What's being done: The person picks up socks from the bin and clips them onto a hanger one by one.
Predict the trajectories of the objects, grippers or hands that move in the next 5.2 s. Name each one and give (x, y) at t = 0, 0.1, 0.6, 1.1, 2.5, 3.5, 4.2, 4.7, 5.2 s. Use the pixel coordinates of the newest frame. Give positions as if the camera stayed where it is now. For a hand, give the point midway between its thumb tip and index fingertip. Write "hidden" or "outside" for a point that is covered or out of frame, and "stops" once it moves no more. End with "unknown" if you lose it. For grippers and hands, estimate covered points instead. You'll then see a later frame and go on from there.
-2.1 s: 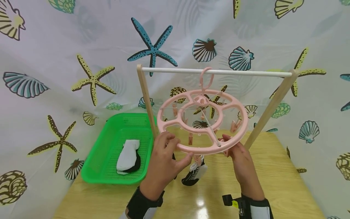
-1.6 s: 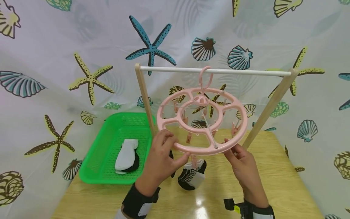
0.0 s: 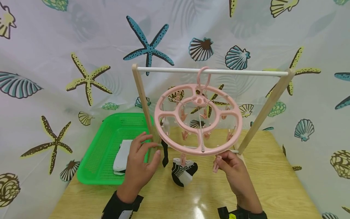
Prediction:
white sock: (121, 157) (121, 157) (121, 157) (127, 157) (128, 152) (155, 167) (199, 180) (205, 176) (206, 175)
left hand: (161, 146) (156, 147) (130, 132) (129, 145) (131, 138) (155, 163) (196, 175) (204, 166) (206, 164)

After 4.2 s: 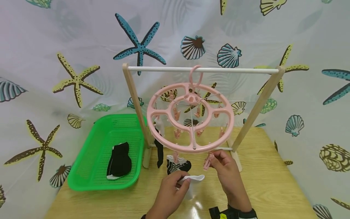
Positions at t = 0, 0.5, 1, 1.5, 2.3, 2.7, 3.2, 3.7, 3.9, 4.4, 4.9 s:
white sock: (192, 181) (198, 177) (199, 176) (197, 178) (196, 180) (197, 178) (177, 164) stops
left hand: (191, 174) (198, 165) (200, 163) (196, 161) (199, 147) (197, 147) (193, 146) (188, 145) (187, 144) (183, 144) (181, 144)
right hand: (208, 153) (206, 153) (205, 153) (205, 152) (201, 150) (199, 151) (201, 150) (227, 144) (225, 140) (215, 142) (215, 143)

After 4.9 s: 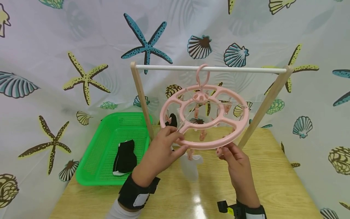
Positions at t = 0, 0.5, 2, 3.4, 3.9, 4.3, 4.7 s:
plain black sock: (126, 157) (126, 157) (127, 157) (130, 154) (139, 148) (142, 154) (178, 178)
left hand: (186, 143) (182, 141) (132, 137) (135, 136) (139, 137) (145, 147) (181, 163)
right hand: (220, 143) (214, 149) (213, 153) stops

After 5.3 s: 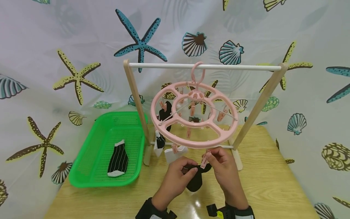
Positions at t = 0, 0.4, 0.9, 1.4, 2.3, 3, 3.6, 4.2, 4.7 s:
plain black sock: (195, 179) (196, 175) (194, 174) (191, 183) (185, 174) stops
left hand: (197, 163) (198, 160) (196, 159) (195, 144) (189, 141) (184, 140) (180, 139) (179, 139) (177, 139)
right hand: (206, 151) (205, 151) (203, 152) (200, 152) (201, 150) (231, 145) (221, 139) (216, 146) (214, 149)

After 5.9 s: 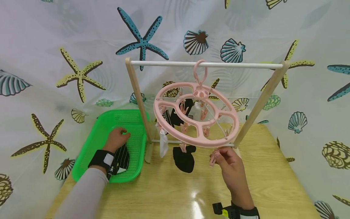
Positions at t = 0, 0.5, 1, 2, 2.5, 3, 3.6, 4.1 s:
black striped sock with white cuff and toe: (121, 158) (123, 156) (124, 150) (155, 161) (191, 174) (200, 170) (199, 173) (207, 156)
left hand: (132, 132) (124, 142) (127, 138) (160, 156) (194, 168) (204, 161) (200, 158) (191, 167)
right hand: (214, 151) (214, 152) (213, 151) (211, 152) (209, 152) (210, 152) (207, 149) (216, 142)

